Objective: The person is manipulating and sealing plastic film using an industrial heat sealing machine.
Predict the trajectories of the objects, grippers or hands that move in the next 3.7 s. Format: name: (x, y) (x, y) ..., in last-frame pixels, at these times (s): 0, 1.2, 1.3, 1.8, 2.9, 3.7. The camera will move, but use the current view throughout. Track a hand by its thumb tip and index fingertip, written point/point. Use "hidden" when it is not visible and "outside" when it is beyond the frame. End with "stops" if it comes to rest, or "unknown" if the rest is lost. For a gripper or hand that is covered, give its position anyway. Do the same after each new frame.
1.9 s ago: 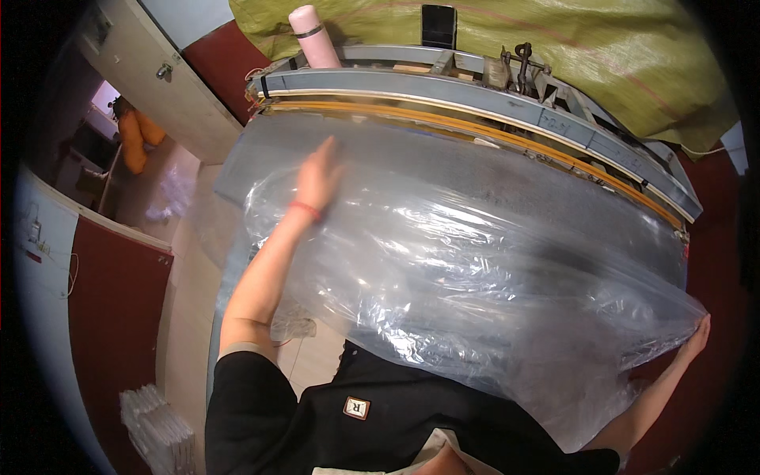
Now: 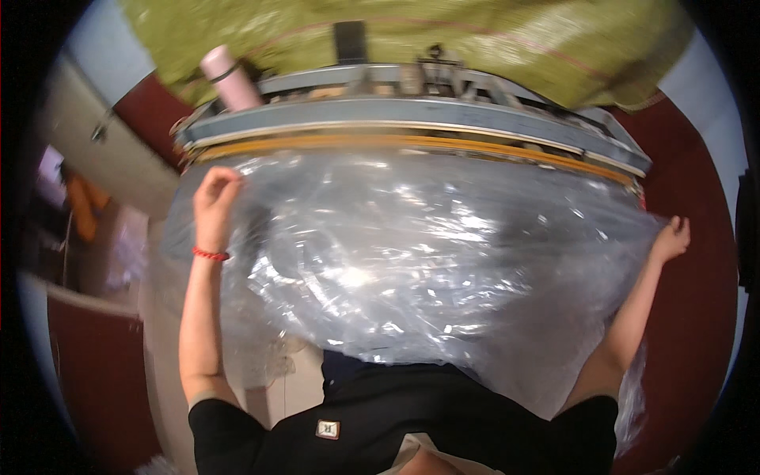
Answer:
clear plastic film: (427, 261) (426, 312) (408, 284) (449, 268) (530, 294) (428, 302)
left hand: (238, 182)/(236, 181) (179, 268)/(184, 263) (141, 200)/(140, 193) (207, 186)/(188, 166) (554, 384)/(565, 383) (178, 284)/(191, 278)
right hand: (678, 217)/(686, 218) (674, 272)/(671, 273) (666, 264)/(666, 268) (654, 255)/(657, 260) (648, 243)/(648, 247) (650, 242)/(653, 246)

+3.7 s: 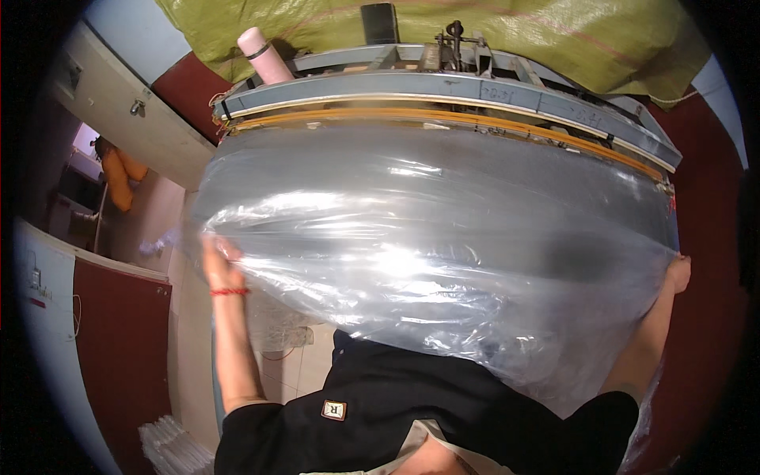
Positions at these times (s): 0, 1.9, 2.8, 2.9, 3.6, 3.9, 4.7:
clear plastic film: (439, 273) (466, 239) (474, 232) (473, 228) (388, 237) (382, 257) (448, 305)
left hand: (206, 234)/(219, 230) (287, 125)/(290, 127) (256, 124)/(261, 126) (257, 124)/(260, 124) (247, 177)/(246, 173) (244, 207)/(247, 203) (262, 321)/(268, 322)
right hand: (681, 253)/(684, 258) (698, 234)/(696, 234) (666, 180)/(665, 183) (668, 178)/(664, 181) (437, 111)/(437, 83) (337, 160)/(344, 157) (701, 296)/(699, 305)

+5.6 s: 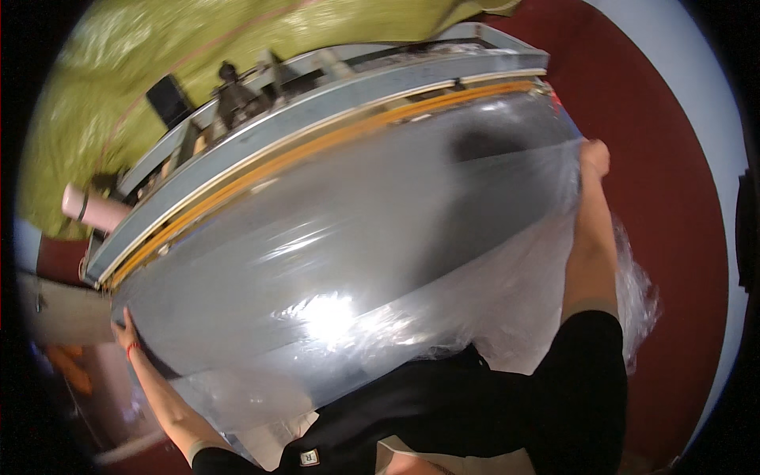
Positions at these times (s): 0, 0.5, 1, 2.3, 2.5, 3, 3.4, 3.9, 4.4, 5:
clear plastic film: (380, 291) (442, 272) (439, 288) (349, 297) (359, 298) (357, 297) (361, 271) (367, 248) (355, 254) (342, 318)
left hand: (135, 294)/(118, 298) (428, 274)/(437, 254) (329, 371)/(364, 339) (219, 298)/(195, 273) (228, 306)/(207, 284) (189, 269)/(182, 267) (140, 271)/(144, 272) (134, 253)/(137, 258) (126, 268)/(139, 283) (203, 258)/(209, 260)
right hand: (598, 146)/(602, 151) (598, 146)/(601, 149) (593, 140)/(593, 143) (590, 136)/(596, 141) (595, 136)/(602, 142) (634, 143)/(631, 142) (565, 98)/(563, 101) (535, 82)/(541, 89) (543, 84)/(547, 85) (593, 98)/(597, 89)

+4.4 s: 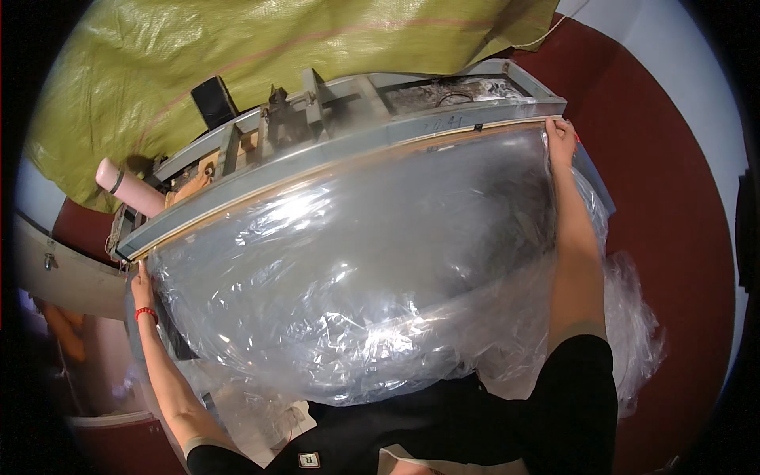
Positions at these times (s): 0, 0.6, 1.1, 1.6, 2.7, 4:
clear plastic film: (368, 273) (352, 328) (324, 364) (327, 300) (445, 303) (324, 347)
left hand: (141, 257)/(151, 274) (231, 259)/(235, 261) (238, 291)/(224, 296) (211, 348)/(202, 337) (435, 282)/(446, 251) (69, 321)/(62, 309)
right hand: (555, 124)/(558, 125) (599, 140)/(603, 131) (265, 295)/(254, 288) (507, 131)/(496, 130) (600, 174)/(602, 181) (593, 169)/(595, 172)

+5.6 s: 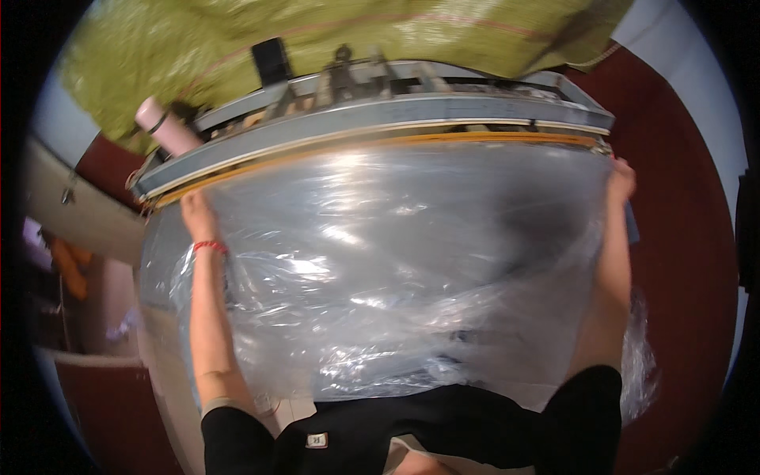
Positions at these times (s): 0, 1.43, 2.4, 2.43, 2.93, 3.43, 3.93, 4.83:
clear plastic film: (404, 273) (345, 287) (401, 285) (400, 286) (358, 300) (364, 287) (374, 281) (387, 262)
left hand: (194, 196)/(197, 198) (142, 242)/(139, 241) (238, 340)/(229, 336) (242, 341)/(233, 337) (199, 292)/(205, 293) (214, 226)/(208, 228) (217, 211)/(212, 208) (189, 186)/(190, 192)
right hand: (617, 157)/(615, 161) (401, 173)/(409, 171) (599, 191)/(599, 192) (599, 190)/(599, 191) (601, 193)/(599, 194) (601, 203)/(602, 207) (604, 195)/(604, 200) (568, 135)/(567, 142)

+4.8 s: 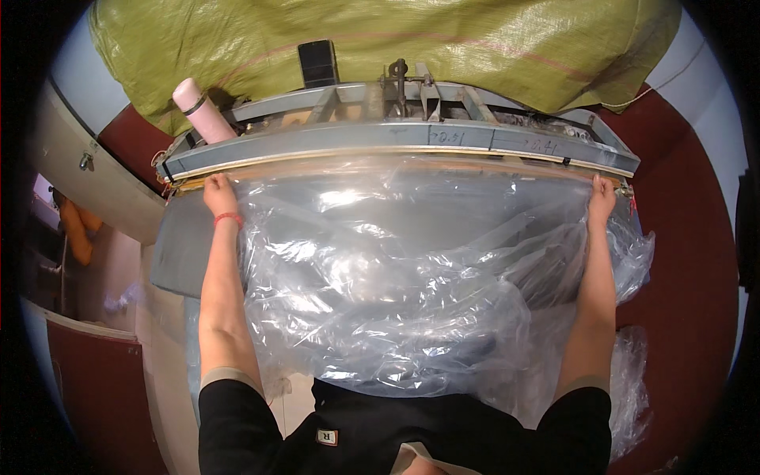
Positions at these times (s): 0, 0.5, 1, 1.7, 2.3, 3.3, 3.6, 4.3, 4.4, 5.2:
clear plastic film: (416, 279) (408, 280) (396, 278) (492, 295) (488, 291) (428, 273) (435, 269) (430, 280) (435, 280) (370, 298)
left hand: (221, 173)/(221, 178) (209, 180)/(208, 184) (219, 185)/(214, 183) (393, 170)/(395, 136) (334, 156)/(339, 159) (287, 161)/(290, 167) (289, 161)/(277, 168) (258, 175)/(257, 173) (236, 201)/(232, 192) (209, 259)/(206, 257)
right hand: (597, 176)/(596, 183) (603, 177)/(600, 181) (603, 187)/(605, 184) (587, 184)/(581, 173) (596, 221)/(600, 212) (585, 169)/(584, 171) (588, 170)/(592, 175) (601, 185)/(600, 184) (627, 211)/(629, 208) (568, 155)/(568, 144)

